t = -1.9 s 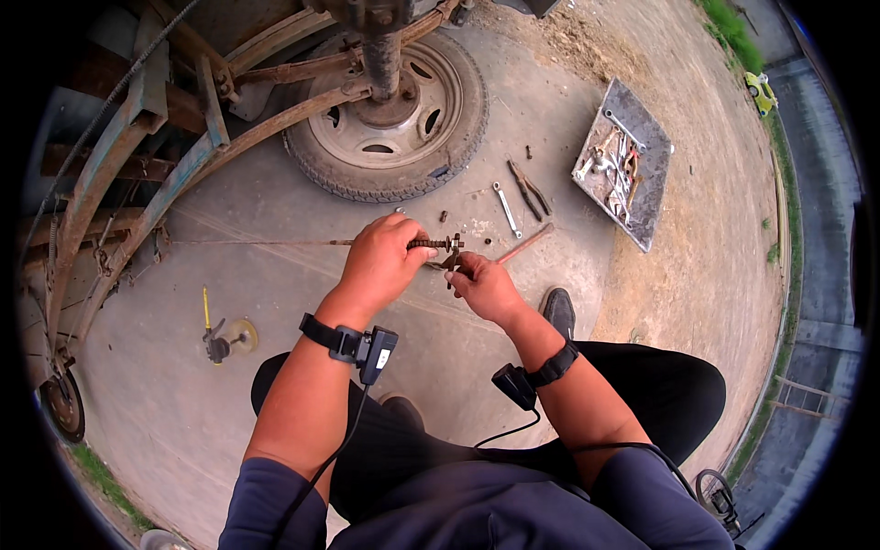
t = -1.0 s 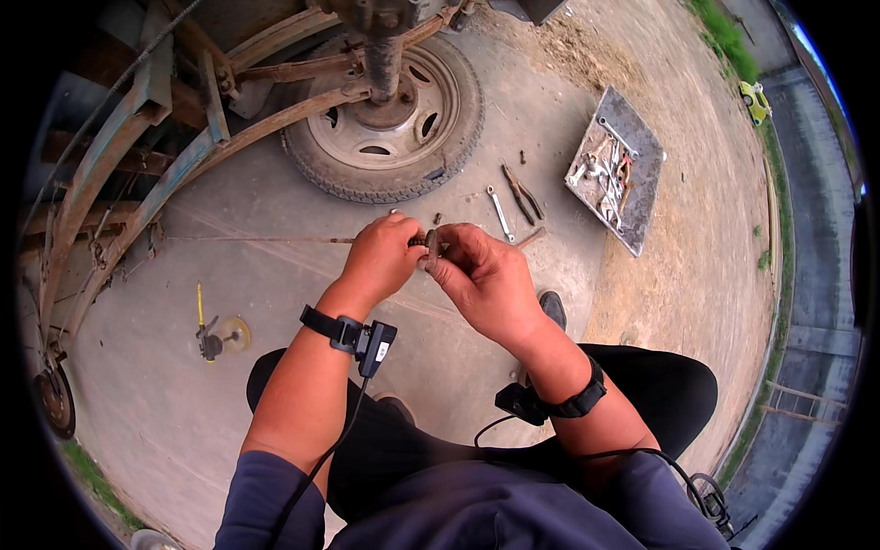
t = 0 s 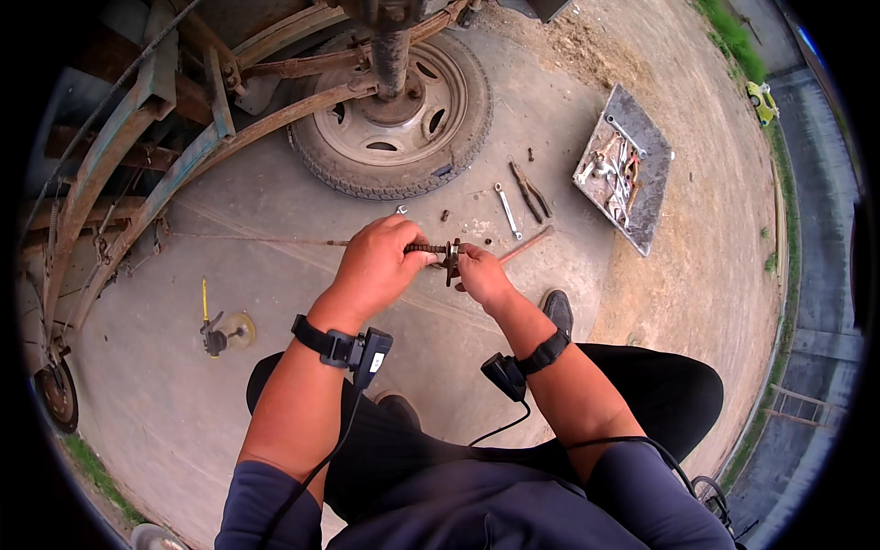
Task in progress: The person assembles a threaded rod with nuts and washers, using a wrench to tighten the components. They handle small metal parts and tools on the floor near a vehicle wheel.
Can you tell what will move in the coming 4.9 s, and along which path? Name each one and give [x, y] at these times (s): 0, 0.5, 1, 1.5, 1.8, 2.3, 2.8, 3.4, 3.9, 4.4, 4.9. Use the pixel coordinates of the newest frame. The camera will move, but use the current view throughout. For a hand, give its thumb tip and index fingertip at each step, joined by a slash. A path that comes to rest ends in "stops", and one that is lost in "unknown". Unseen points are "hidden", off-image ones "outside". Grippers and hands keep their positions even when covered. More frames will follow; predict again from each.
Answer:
long threaded rod with spring and nut: [426, 247] [430, 237] [346, 243] [425, 258] [427, 241] [431, 233] [429, 255] [425, 237] [429, 233] [430, 254] [421, 251]
dark open-ended wrench: [450, 263] [447, 292] [455, 266] [461, 245] [456, 274] [460, 282] [472, 203] [455, 271] [449, 295] [460, 193] [455, 257]
right hand: [452, 246]/[448, 260] [441, 334]/[444, 303] [420, 237]/[436, 227] [460, 217]/[455, 230] [452, 301]/[439, 307] [448, 348]/[478, 346] [486, 128]/[477, 134] [448, 316]/[452, 308] [438, 362]/[470, 349] [456, 111]/[455, 121] [459, 233]/[450, 245]

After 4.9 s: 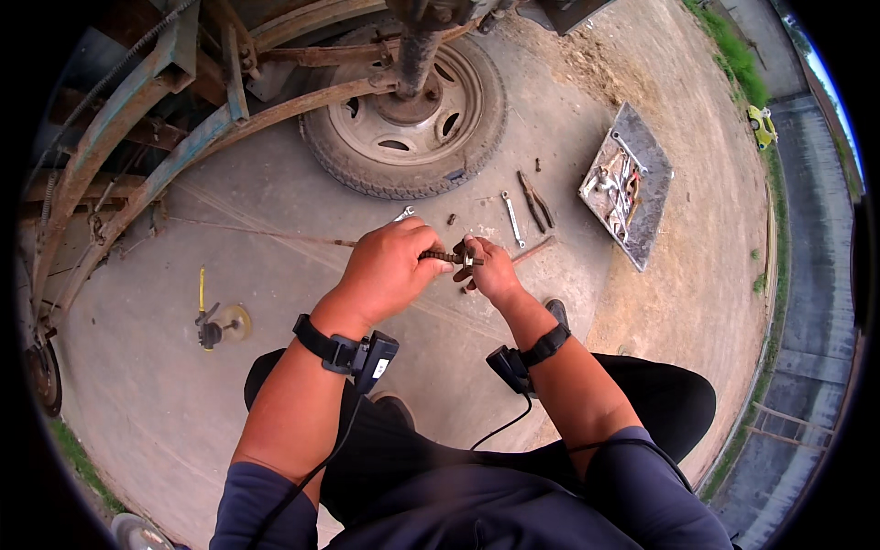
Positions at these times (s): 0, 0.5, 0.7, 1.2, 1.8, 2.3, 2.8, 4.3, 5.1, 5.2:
long threaded rod with spring and nut: [439, 254] [446, 242] [449, 240] [448, 250] [437, 252] [444, 229] [446, 232] [446, 242] stops
dark open-ended wrench: [463, 261] [468, 297] [461, 306] [474, 236] [472, 229] [470, 282] [481, 272] [482, 188] [456, 284] [458, 289]
left hand: [445, 267]/[434, 257] [447, 253]/[436, 241] [447, 251]/[436, 239] [445, 259]/[435, 249] [441, 262]/[431, 249] [447, 239]/[437, 229] [446, 241]/[437, 231] [444, 251]/[435, 241] stops
right hand: [470, 238]/[458, 249] [453, 360]/[461, 356] [442, 378]/[458, 376] [469, 177]/[490, 171] [481, 188]/[475, 189] [463, 327]/[454, 336] [468, 294]/[504, 292] [481, 98]/[483, 96] [453, 324]/[439, 317] [454, 339]/[441, 332]

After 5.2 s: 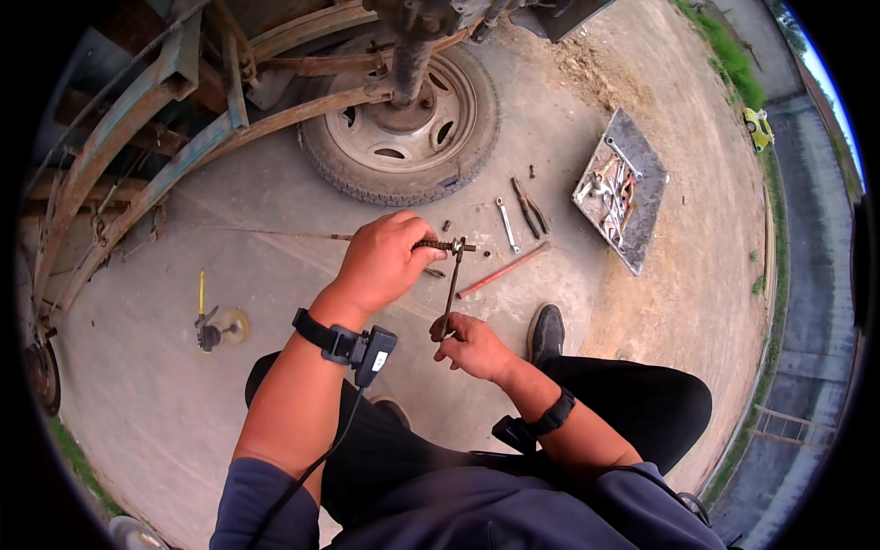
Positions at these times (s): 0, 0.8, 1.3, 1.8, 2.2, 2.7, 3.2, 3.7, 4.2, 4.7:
dark open-ended wrench: [451, 293] [455, 201] [447, 266] [458, 292] [458, 210] [448, 270] [460, 291] [470, 194] [448, 281] [466, 265]
right hand: [447, 342]/[435, 336] [431, 137]/[469, 124] [444, 262]/[436, 283] [435, 375]/[463, 373] [430, 151]/[465, 143] [446, 287]/[431, 293] [444, 376]/[476, 364] [470, 129]/[482, 128] [444, 322]/[434, 324] [446, 304]/[501, 317]

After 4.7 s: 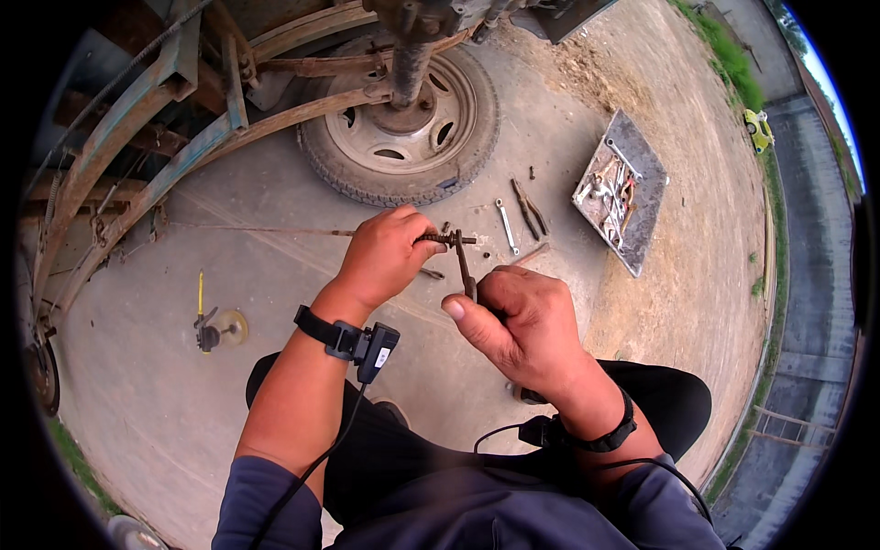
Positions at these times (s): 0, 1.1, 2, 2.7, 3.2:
long threaded rod with spring and nut: [435, 236] [424, 262] [425, 269] stops
dark open-ended wrench: [465, 268] [478, 225] [489, 305] hidden hidden
left hand: [438, 247]/[428, 239] [426, 276]/[419, 266] [411, 269]/[405, 248] [412, 177]/[408, 189] [559, 8]/[566, 43]
right hand: [445, 307]/[499, 320] [513, 167]/[493, 193] [504, 271]/[502, 284] [601, 149]/[548, 128] [681, 114]/[669, 56]

